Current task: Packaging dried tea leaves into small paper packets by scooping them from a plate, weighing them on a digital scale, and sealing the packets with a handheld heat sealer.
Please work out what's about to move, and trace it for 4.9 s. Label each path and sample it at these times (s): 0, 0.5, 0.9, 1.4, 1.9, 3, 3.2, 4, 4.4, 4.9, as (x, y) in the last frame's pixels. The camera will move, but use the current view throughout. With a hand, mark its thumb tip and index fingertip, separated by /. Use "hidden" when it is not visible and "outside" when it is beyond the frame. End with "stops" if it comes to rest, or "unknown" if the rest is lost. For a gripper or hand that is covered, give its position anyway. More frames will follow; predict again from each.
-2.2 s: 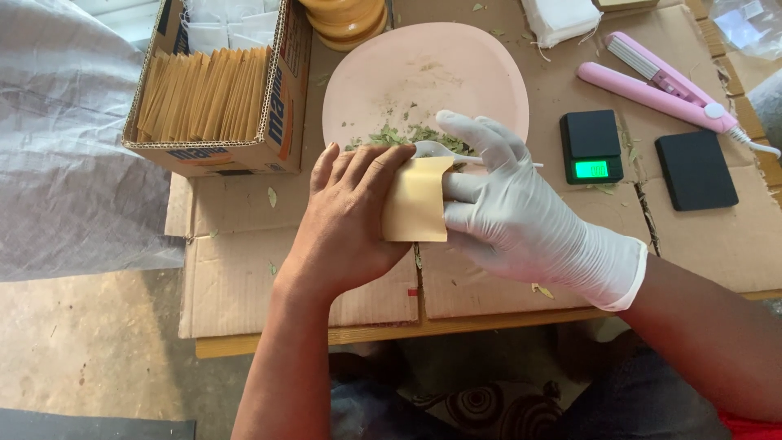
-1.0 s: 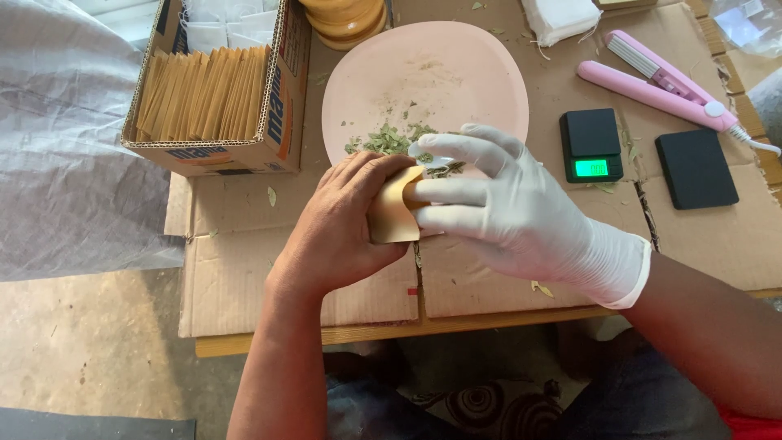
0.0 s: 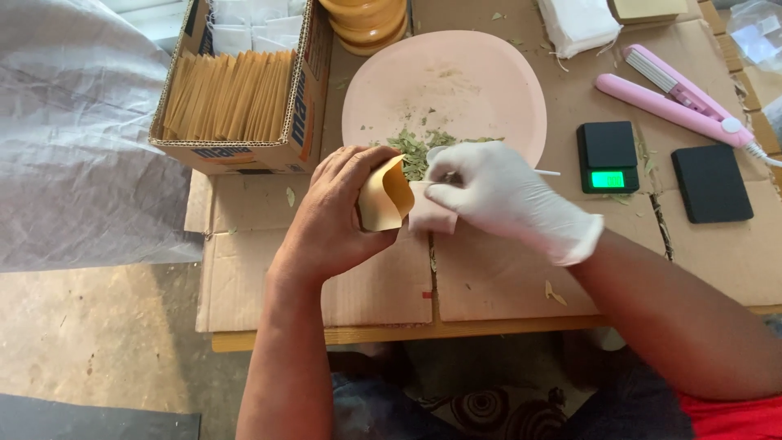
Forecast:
brown kraft paper packet: (384, 196) (406, 195) (418, 197) (418, 194) (423, 194) (423, 194) (431, 197) (431, 199) (433, 218) (439, 227)
white filled tea bag: (431, 208) (482, 179) (481, 179) (478, 178) (478, 177) (475, 185) (474, 189) (474, 192) (477, 221) (485, 229)
left hand: (392, 230)/(397, 157) (409, 231)/(416, 159) (427, 228)/(427, 160) (428, 225)/(424, 155) (433, 226)/(429, 153) (432, 228)/(425, 151) (436, 232)/(430, 153) (437, 236)/(435, 156) (437, 258)/(455, 176) (441, 258)/(465, 182)
right hand: (434, 186)/(438, 196) (511, 150)/(505, 162) (510, 154)/(503, 162) (510, 153)/(505, 161) (510, 155)/(505, 158) (482, 186)/(478, 176) (477, 195)/(484, 187) (488, 183)/(481, 151) (492, 274)/(471, 217) (498, 214)/(480, 221)

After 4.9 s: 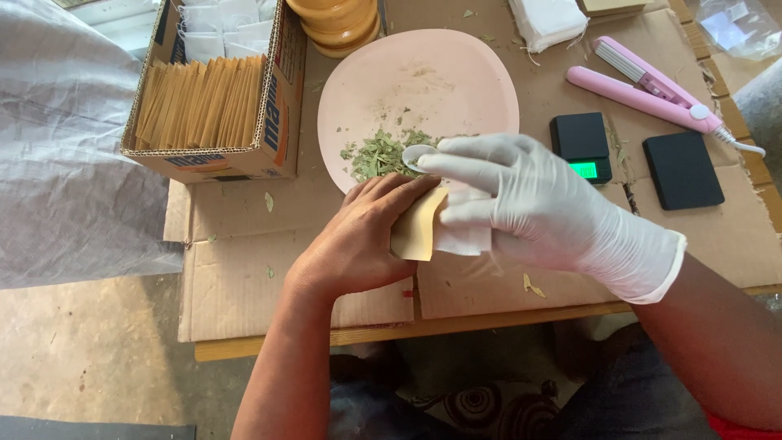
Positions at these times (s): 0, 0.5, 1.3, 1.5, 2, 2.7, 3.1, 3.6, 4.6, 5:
brown kraft paper packet: (414, 226) (417, 231) (399, 188) (388, 202) (386, 192) (376, 189) (367, 186) (374, 189) (387, 188) (386, 188)
white filled tea bag: (457, 226) (456, 242) (465, 221) (442, 251) hidden hidden hidden hidden hidden hidden
left hand: (417, 257)/(437, 179) (412, 260)/(447, 186) (330, 176)/(339, 142) (353, 173)/(332, 135) (368, 178)/(344, 116) (324, 162)/(335, 123) (314, 166)/(317, 132) (331, 170)/(321, 144) (368, 183)/(347, 127) (353, 168)/(350, 121)
right hand: (468, 210)/(450, 218) (434, 241)/(445, 230) (443, 194)/(423, 177) (412, 230)/(419, 194) (434, 218)/(430, 175) (415, 224)/(424, 199) (428, 225)/(416, 209) (430, 222)/(421, 210) (435, 237)/(420, 213) (425, 240)/(418, 219)

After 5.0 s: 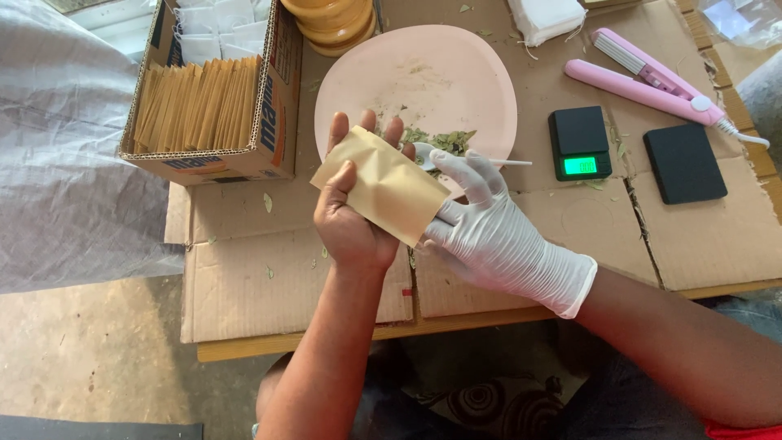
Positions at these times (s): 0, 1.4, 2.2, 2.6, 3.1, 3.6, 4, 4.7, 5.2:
brown kraft paper packet: (381, 185) (398, 192) stops
left hand: (348, 164)/(344, 118) (321, 164)/(360, 124) (324, 167)/(362, 128) (315, 167)/(355, 128) (315, 166)/(358, 130) (320, 164)/(363, 131) (318, 166)/(359, 132) (318, 166)/(360, 134) (319, 165)/(367, 132)
right hand: (421, 236)/(414, 214) (427, 240)/(412, 187) (432, 229)/(413, 183) (432, 227)/(416, 202) (439, 222)/(428, 209) (441, 214)/(428, 209) (435, 218)/(419, 202) (438, 226)/(417, 217) (430, 234)/(412, 210)

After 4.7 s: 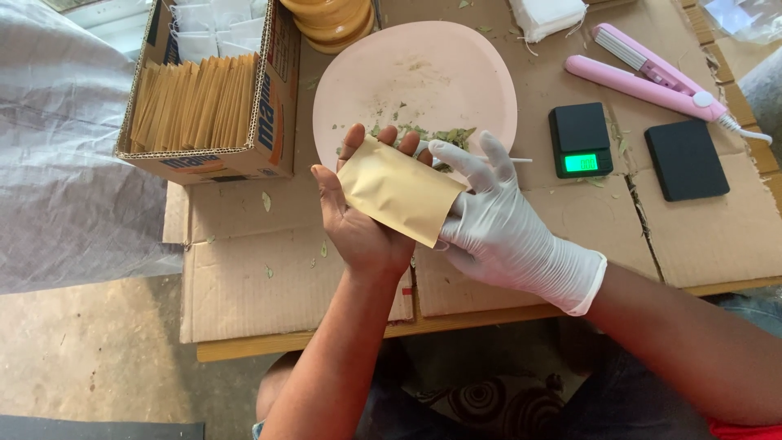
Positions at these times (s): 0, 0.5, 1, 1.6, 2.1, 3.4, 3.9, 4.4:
brown kraft paper packet: (398, 191) (402, 191) (391, 184) (385, 186) (371, 178) (390, 182) (388, 181) (397, 185)
left hand: (316, 166)/(358, 133) (318, 164)/(366, 131) (305, 163)/(355, 129) (300, 162)/(349, 129) (279, 158)/(329, 124) (303, 160)/(352, 130) (300, 160)/(348, 131) (310, 163)/(360, 133)
right hand: (438, 226)/(417, 217) (430, 233)/(412, 209) (438, 216)/(427, 213) (435, 215)/(428, 210) (420, 229)/(428, 213) (451, 199)/(443, 191) (446, 225)/(437, 213) (422, 242)/(423, 208)

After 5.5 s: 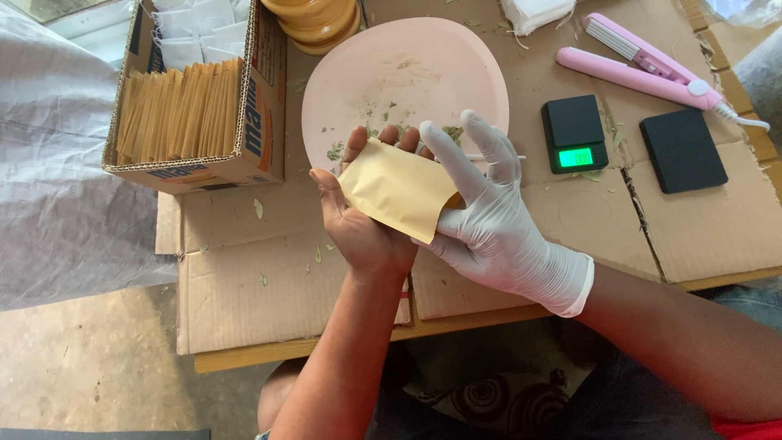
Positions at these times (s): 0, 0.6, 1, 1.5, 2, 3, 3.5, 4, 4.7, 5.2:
brown kraft paper packet: (396, 189) (385, 181) (395, 156) (437, 149) (440, 184) (440, 182) (444, 177) (448, 178) (423, 179) (419, 188)
pink handheld heat sealer: (641, 67) (641, 67) (641, 67) (641, 67) (641, 67) (641, 67) (641, 67) (649, 61) (530, 124) (464, 153)
left hand: (314, 168)/(361, 136) (297, 163)/(344, 131) (337, 159)/(331, 121) (403, 169)/(355, 114) (429, 181)/(427, 160) (415, 165)/(423, 168) (418, 162)/(425, 168) (423, 164)/(429, 160) (402, 164)/(403, 176) (396, 174)/(401, 162)
right hand: (409, 225)/(418, 217) (424, 216)/(420, 197) (455, 171)/(448, 148) (486, 140)/(483, 75) (462, 154)/(468, 93) (465, 147)/(475, 97) (579, 76)/(573, 42) (604, 89)/(637, 70) (503, 158)/(485, 95) (471, 174)/(455, 127)

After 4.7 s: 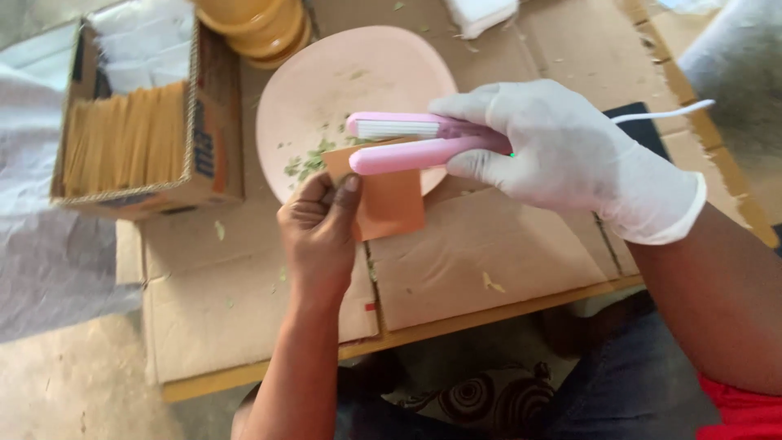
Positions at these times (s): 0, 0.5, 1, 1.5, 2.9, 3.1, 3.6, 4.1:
brown kraft paper packet: (379, 192) (376, 202) (376, 201) (376, 201) (384, 201) (382, 205) (377, 211) (377, 212)
pink handheld heat sealer: (458, 141) (394, 173) (393, 174) (392, 175) (398, 174) (395, 180) (400, 184) (405, 186)
left hand: (356, 178)/(359, 191) (350, 189)/(356, 176) (351, 191)/(355, 175) (350, 191)/(355, 177) (359, 198)/(347, 163) (356, 200)/(344, 162) (355, 200)/(345, 173) (360, 200)/(350, 173)
right hand: (454, 168)/(433, 105) (425, 185)/(406, 138) (423, 184)/(406, 138) (423, 182)/(405, 141) (420, 181)/(407, 145) (418, 182)/(405, 149) (415, 199)/(402, 149) (414, 193)/(405, 162)

